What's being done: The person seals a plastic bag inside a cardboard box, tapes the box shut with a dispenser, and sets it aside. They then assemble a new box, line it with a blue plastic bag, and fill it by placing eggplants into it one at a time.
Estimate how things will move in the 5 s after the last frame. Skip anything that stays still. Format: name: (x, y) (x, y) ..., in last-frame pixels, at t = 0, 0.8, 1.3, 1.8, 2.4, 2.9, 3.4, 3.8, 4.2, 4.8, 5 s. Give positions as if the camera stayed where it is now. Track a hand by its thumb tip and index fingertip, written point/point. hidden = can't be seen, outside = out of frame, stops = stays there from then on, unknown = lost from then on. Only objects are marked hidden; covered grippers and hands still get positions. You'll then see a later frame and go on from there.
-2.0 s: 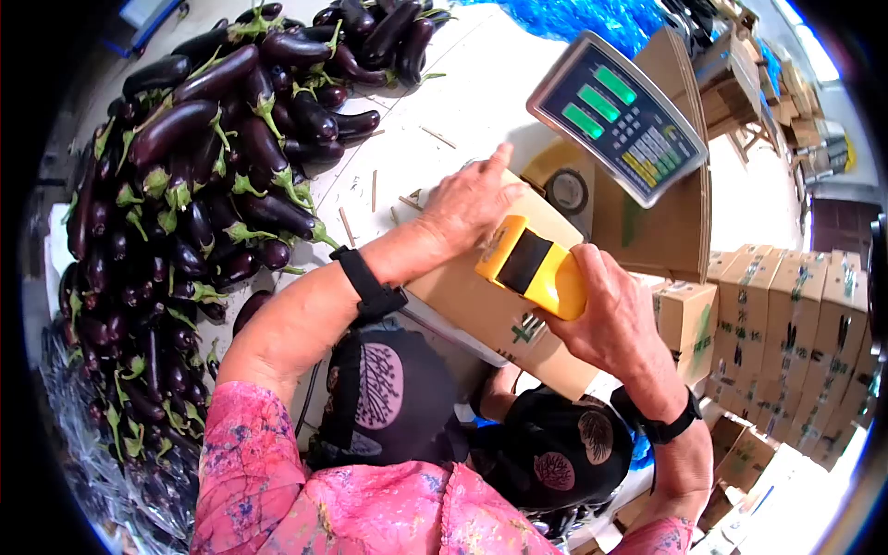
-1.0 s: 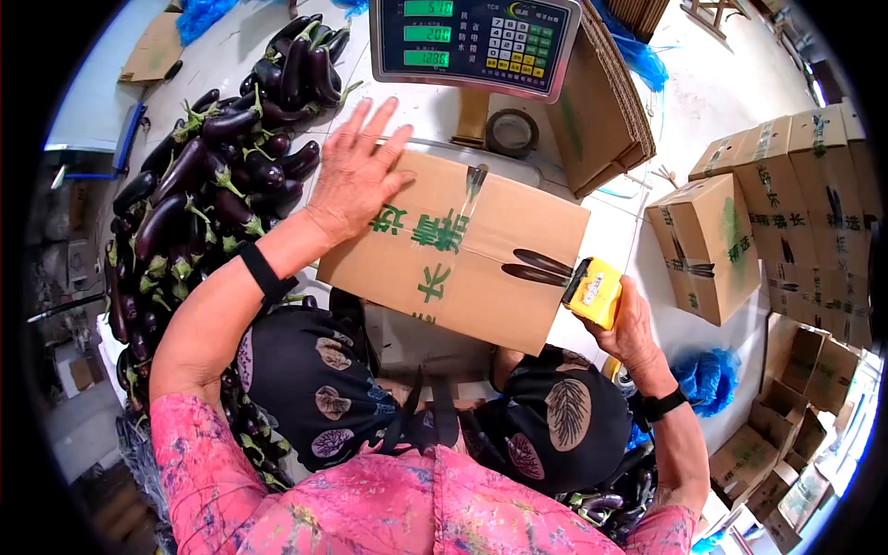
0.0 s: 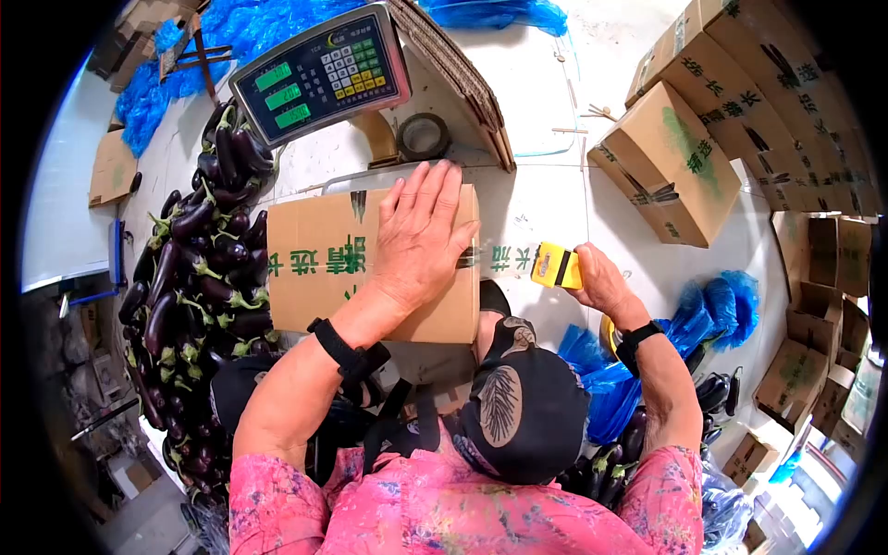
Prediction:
cardboard box with crossed printed tape: (372, 264) (379, 262) (374, 259) (375, 260) (432, 275) (684, 224) (732, 161) (732, 148) (715, 152) stops
yellow tape dispenser: (558, 266) (512, 261) (565, 294) stops
left hand: (467, 224)/(455, 168) (468, 222)/(456, 166) (448, 231)/(444, 176) (273, 208)/(287, 202) (317, 256)/(345, 258) (619, 27)/(659, 94) (710, 125)/(675, 93) (704, 111)/(672, 88) (597, 165)/(597, 171) (446, 52)/(409, 68) (443, 48)/(420, 54)
right hand: (566, 281)/(577, 257) (514, 277)/(518, 260) (467, 190)/(465, 168) (488, 206)/(469, 202) (528, 240)/(505, 242) (739, 285)/(717, 269) (772, 249)/(749, 242) (773, 233)/(755, 234) (683, 227)/(669, 235) (466, 51)/(470, 56) (503, 53)/(506, 62)

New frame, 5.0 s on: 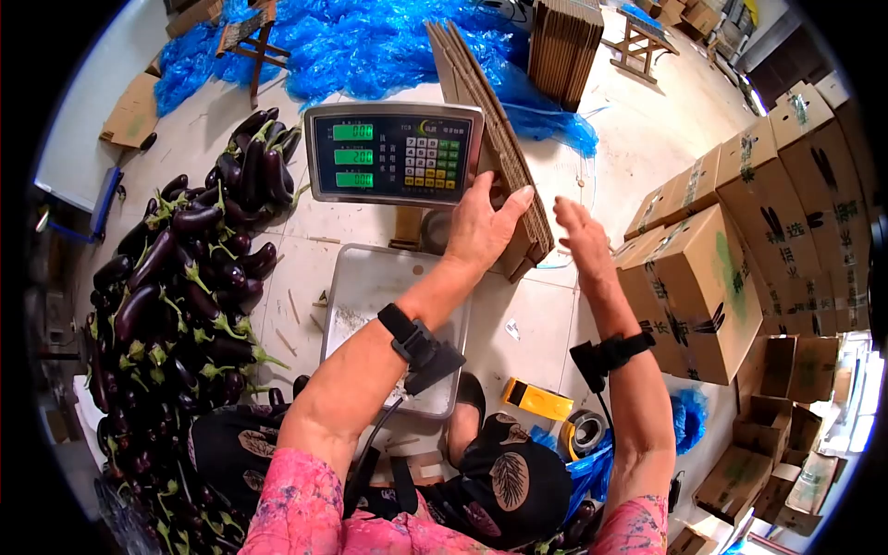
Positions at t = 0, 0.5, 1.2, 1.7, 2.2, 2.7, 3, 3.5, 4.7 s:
folding cardboard box marked 5+: (502, 139) (538, 153) (677, 86) (200, 351) (251, 399) (285, 399) (309, 389) (302, 394) (297, 371)
left hand: (528, 190)/(497, 177) (514, 188)/(498, 173) (369, 265)/(373, 248) (110, 265)/(152, 235) (154, 272)/(182, 229) (166, 283)/(177, 257) (181, 323)/(179, 288) (214, 355)/(218, 289) (171, 343)/(171, 282)
right hand: (562, 199)/(555, 200) (564, 195)/(570, 194) (748, 327)/(749, 299) outside (345, 550)/(344, 502) (319, 474)/(332, 441) (448, 381)/(472, 371) (303, 390)/(254, 354) (328, 371)/(275, 354)

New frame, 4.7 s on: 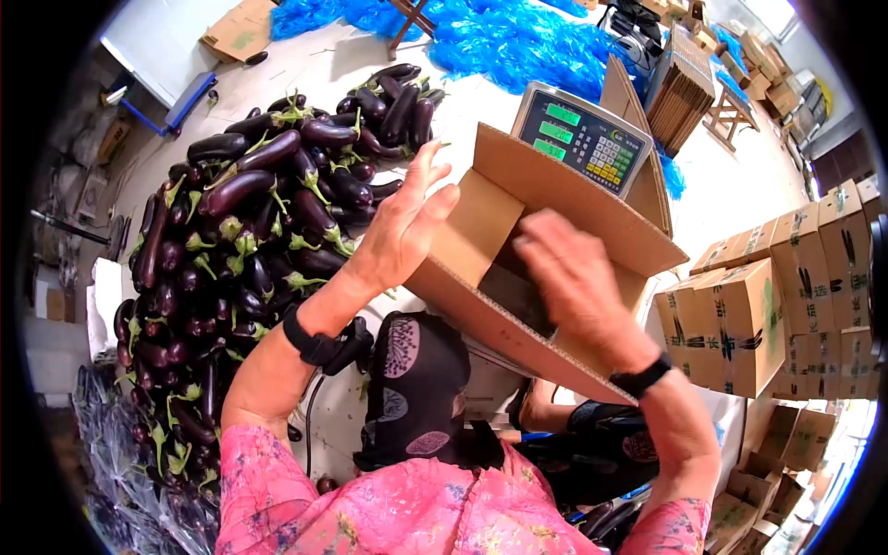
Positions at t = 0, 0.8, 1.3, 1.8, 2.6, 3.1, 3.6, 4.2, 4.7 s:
yellow tape dispenser: (610, 379) (610, 379) (610, 379) (610, 379) (591, 372) (744, 266) (536, 229) (541, 235) (519, 237)
folding cardboard box marked 5+: (534, 264) (522, 270) (520, 273) (519, 278) (509, 287) (518, 286) stops
left hand: (450, 188)/(434, 144) (424, 181)/(434, 182) (489, 189)/(494, 176) (487, 185)/(488, 180) (499, 185)/(498, 181) (491, 187)/(493, 177) (417, 204)/(431, 203) (381, 260)/(378, 263) (482, 201)/(488, 232)
right hand: (549, 275)/(525, 242) (523, 349)/(559, 270) (525, 339)/(548, 271) (647, 296)/(647, 274) (595, 388)/(602, 376) (692, 308)/(717, 259) (545, 291)/(567, 229) (557, 297)/(581, 246) (546, 298)/(563, 231)

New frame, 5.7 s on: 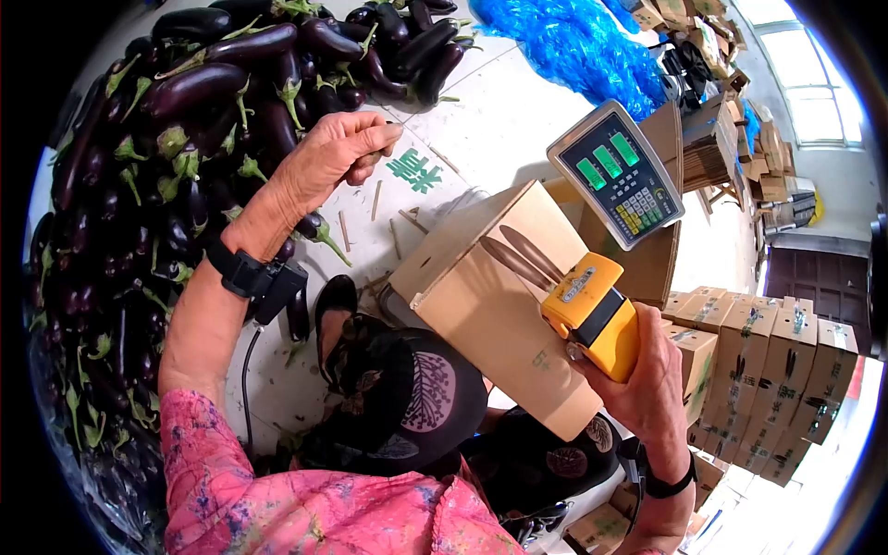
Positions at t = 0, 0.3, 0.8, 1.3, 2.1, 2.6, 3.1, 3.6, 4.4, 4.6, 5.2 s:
yellow tape dispenser: (594, 316) (577, 316) (572, 310) (572, 314) (568, 304) (624, 405) (596, 400) (565, 399) (540, 386) (547, 415) (547, 415)
folding cardboard box marked 5+: (499, 305) (499, 305) (499, 306) (498, 307) (512, 322) (550, 331) (555, 335) (562, 342) (565, 336) (563, 336) (510, 300)
left hand: (397, 130)/(385, 151) (405, 163)/(390, 183) (448, 228)/(442, 224) (447, 199)/(446, 196) (554, 227)/(556, 185) (560, 219)/(563, 180) (563, 214)/(561, 180) (574, 219)/(571, 185) (573, 214)/(574, 183) (575, 216)/(573, 183) (498, 141)/(490, 123)
right hand: (576, 366)/(624, 313) (566, 362)/(611, 308) (563, 350)/(601, 302) (562, 349)/(600, 301) (574, 356)/(618, 316) (621, 438)/(654, 410) (593, 422)/(620, 399) (559, 415)/(584, 401) (542, 402)/(557, 390) (570, 376)/(565, 375) (559, 337)/(542, 321)

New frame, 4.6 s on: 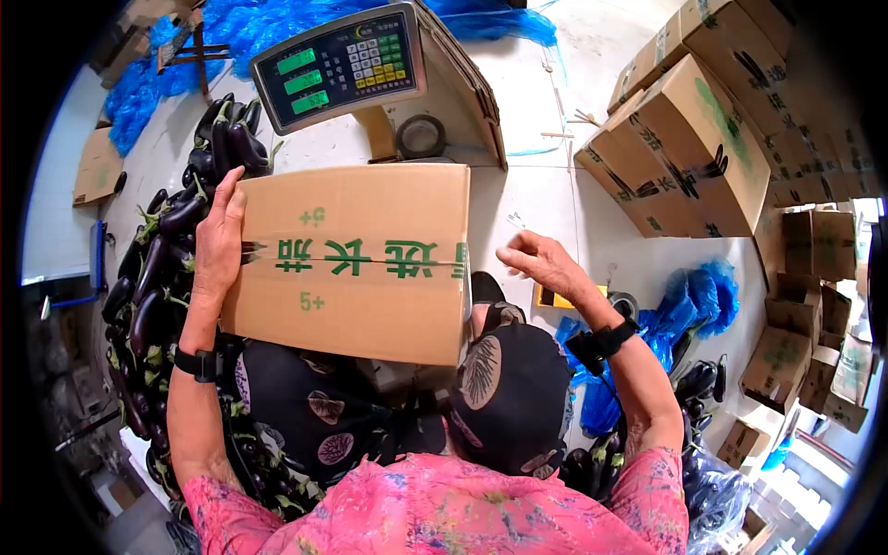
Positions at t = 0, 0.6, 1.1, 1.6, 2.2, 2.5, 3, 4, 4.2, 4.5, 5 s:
folding cardboard box marked 5+: (347, 261) (316, 269) (225, 324) (297, 319) (345, 293) (382, 283) (387, 312) stops
blue plastic bag: hidden hidden hidden hidden hidden hidden hidden (593, 371) (631, 369) (650, 434) (522, 295)
left hand: (239, 191)/(240, 166) (190, 218)/(200, 200) (156, 289)/(178, 270) (266, 284)/(263, 264) (255, 283)/(282, 264) (296, 268)/(328, 275) (297, 298)/(305, 313) (227, 299)/(231, 269) (272, 355)/(286, 271) (545, 473)/(552, 343) (276, 357)/(277, 340)
right hand: (500, 260)/(511, 258) (442, 235)/(448, 227) (201, 226)/(220, 150) (341, 448)/(324, 428) (448, 217)/(448, 227) (451, 219)/(432, 236) (459, 266)/(493, 254) (613, 359)/(615, 365) (655, 363)/(652, 344) outside/(754, 435) (762, 404)/(762, 392)

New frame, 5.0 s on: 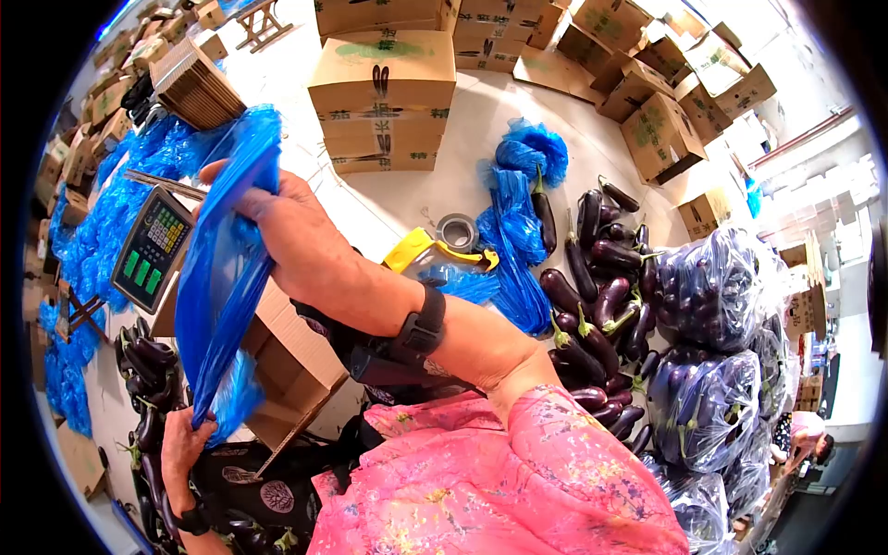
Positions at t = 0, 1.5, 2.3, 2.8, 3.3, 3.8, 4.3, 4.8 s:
blue plastic bag: (225, 264) (197, 374) (187, 336) (182, 331) (146, 351) (149, 403) (203, 433) (198, 393)
left hand: (210, 427)/(205, 417) (158, 344)/(172, 338) (137, 384)/(128, 372) (166, 360)/(180, 363) (140, 395)/(148, 387) (133, 427)/(132, 419) (179, 483)/(188, 486) (165, 443)/(167, 442)
right hand: (224, 173)/(209, 176) (305, 493)/(305, 471) (193, 359)/(202, 357) (207, 382)/(210, 362) (171, 377)/(164, 374) (167, 422)/(164, 422) (187, 235)/(191, 241) (226, 260)/(232, 244)

